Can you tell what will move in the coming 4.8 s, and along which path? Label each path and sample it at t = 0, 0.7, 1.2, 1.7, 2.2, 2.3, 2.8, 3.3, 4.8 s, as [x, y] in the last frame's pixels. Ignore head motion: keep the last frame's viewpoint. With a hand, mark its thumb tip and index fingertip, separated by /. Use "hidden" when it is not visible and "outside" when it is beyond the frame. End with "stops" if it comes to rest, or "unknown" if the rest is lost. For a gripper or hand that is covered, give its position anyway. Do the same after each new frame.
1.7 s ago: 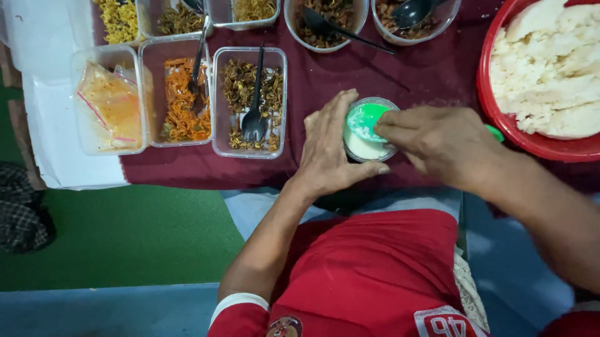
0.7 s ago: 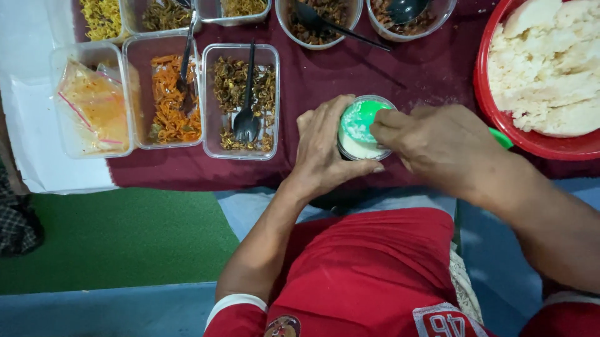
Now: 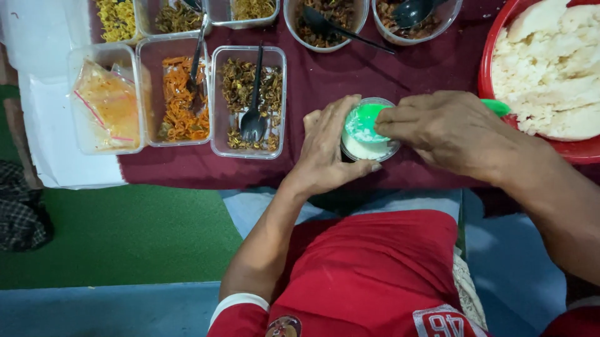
green plastic rice paddle: [371, 122] [379, 123] [410, 98] [415, 103] [407, 124] [392, 129] [377, 123] [373, 117] [367, 119]
left hand: [379, 168]/[357, 99] [381, 170]/[357, 98] [389, 176]/[355, 98] [380, 161]/[353, 96] [387, 168]/[349, 95] [386, 166]/[349, 96] [382, 158]/[351, 98] [384, 163]/[356, 99] [387, 170]/[350, 93]
right hand: [407, 141]/[375, 130] [399, 145]/[377, 138] [411, 119]/[410, 98] [400, 122]/[418, 132] [402, 146]/[409, 129] [395, 158]/[394, 141] [392, 155]/[382, 135] [392, 152]/[384, 137] [407, 131]/[389, 129]

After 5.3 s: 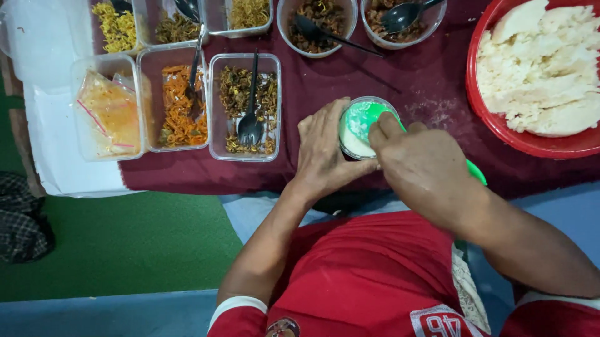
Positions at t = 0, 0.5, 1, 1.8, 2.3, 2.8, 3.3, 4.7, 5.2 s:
green plastic rice paddle: [369, 119] [364, 119] [361, 122] [404, 124] [398, 125] [375, 121] [368, 116] stops
right hand: [388, 154]/[380, 141] [388, 142]/[373, 126] [389, 142]/[366, 129] [408, 146]/[409, 123] [403, 149]/[405, 125] [392, 144]/[384, 142] [383, 146]/[377, 134] [402, 129]/[395, 133] [392, 148]/[382, 136]

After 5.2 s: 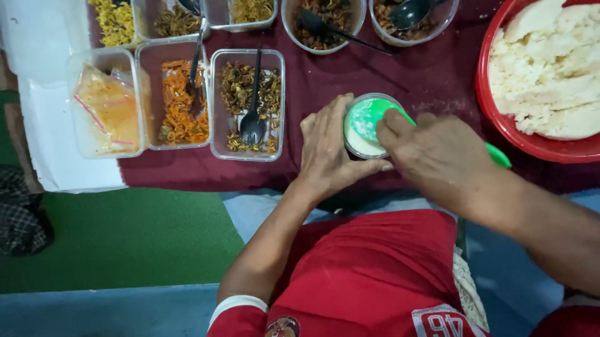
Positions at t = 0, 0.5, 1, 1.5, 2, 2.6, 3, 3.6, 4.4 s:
green plastic rice paddle: [373, 118] [376, 116] [372, 116] [369, 115] [392, 112] [399, 125] [377, 127] [371, 118] [368, 119]
left hand: [391, 168]/[349, 97] [387, 163]/[355, 101] [387, 164]/[356, 100] [383, 166]/[355, 97] [379, 162]/[353, 94] [387, 170]/[351, 96] [382, 164]/[352, 98] [384, 164]/[355, 100] [385, 168]/[356, 99]
right hand: [399, 149]/[389, 137] [402, 145]/[393, 137] [402, 137]/[386, 127] [395, 138]/[376, 122] [401, 135]/[397, 116] [411, 153]/[407, 132] [391, 152]/[386, 145] [389, 152]/[384, 141] [403, 138]/[386, 133]

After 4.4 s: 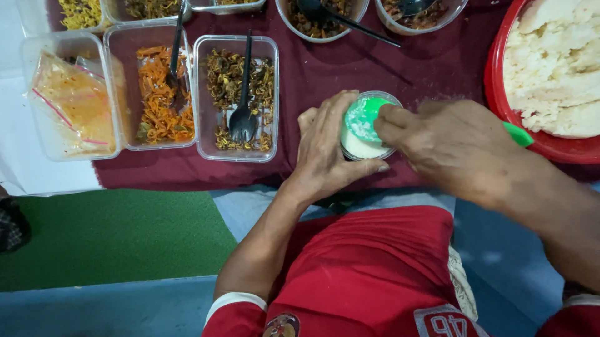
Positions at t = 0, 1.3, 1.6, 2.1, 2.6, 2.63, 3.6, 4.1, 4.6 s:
green plastic rice paddle: [369, 117] [375, 114] [373, 113] [411, 116] [386, 122] [385, 121] [375, 111] stops
left hand: [387, 169]/[357, 95] [388, 168]/[343, 84] [387, 166]/[346, 86] [391, 163]/[355, 95] [390, 161]/[349, 90] [390, 161]/[350, 91] [390, 163]/[359, 96] stops
right hand: [407, 138]/[389, 132] [401, 144]/[383, 128] [400, 141]/[380, 120] [422, 147]/[420, 123] [402, 147]/[394, 138] [400, 146]/[393, 138] [396, 138]/[392, 132] [414, 131]/[397, 129] [410, 134]/[375, 118]

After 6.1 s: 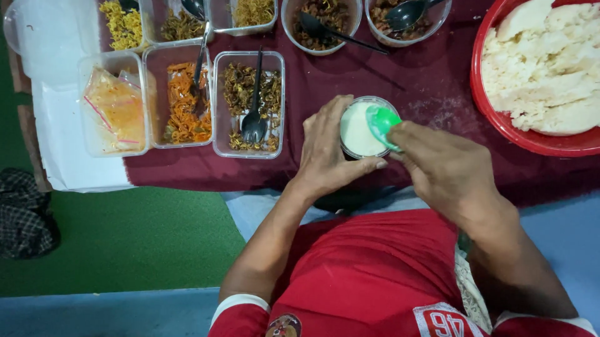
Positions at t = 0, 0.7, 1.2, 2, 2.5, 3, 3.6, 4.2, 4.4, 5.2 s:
green plastic rice paddle: [384, 124] [370, 120] [366, 119] [366, 124] [371, 120] [381, 126] [370, 123] [364, 116] stops
right hand: [402, 149]/[391, 135] [392, 150]/[386, 142] [387, 150]/[382, 143] [399, 139]/[379, 130] [391, 146]/[378, 130] [398, 152]/[390, 136] [389, 150]/[385, 148] [387, 150]/[380, 141] [390, 145]/[380, 135] [393, 134]/[379, 128]

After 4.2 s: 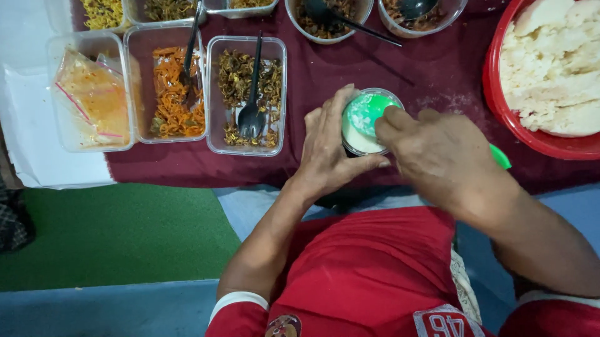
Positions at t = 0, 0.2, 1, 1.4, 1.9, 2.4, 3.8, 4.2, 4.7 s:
green plastic rice paddle: [372, 113] [370, 114] [369, 117] [372, 113] [375, 113] [368, 111] [387, 122] [400, 129] [380, 135]
left hand: [389, 165]/[352, 90] [387, 166]/[354, 91] [381, 164]/[353, 94] [388, 169]/[351, 92] [389, 167]/[344, 87] [386, 163]/[349, 88] [387, 178]/[355, 90] [388, 181]/[361, 96] [389, 172]/[359, 99]
right hand: [395, 149]/[389, 140] [398, 144]/[388, 134] [401, 133]/[387, 126] [398, 144]/[385, 134] [395, 145]/[386, 140] [397, 136]/[389, 131] [404, 149]/[396, 123] [411, 156]/[409, 138] [395, 164]/[388, 149]

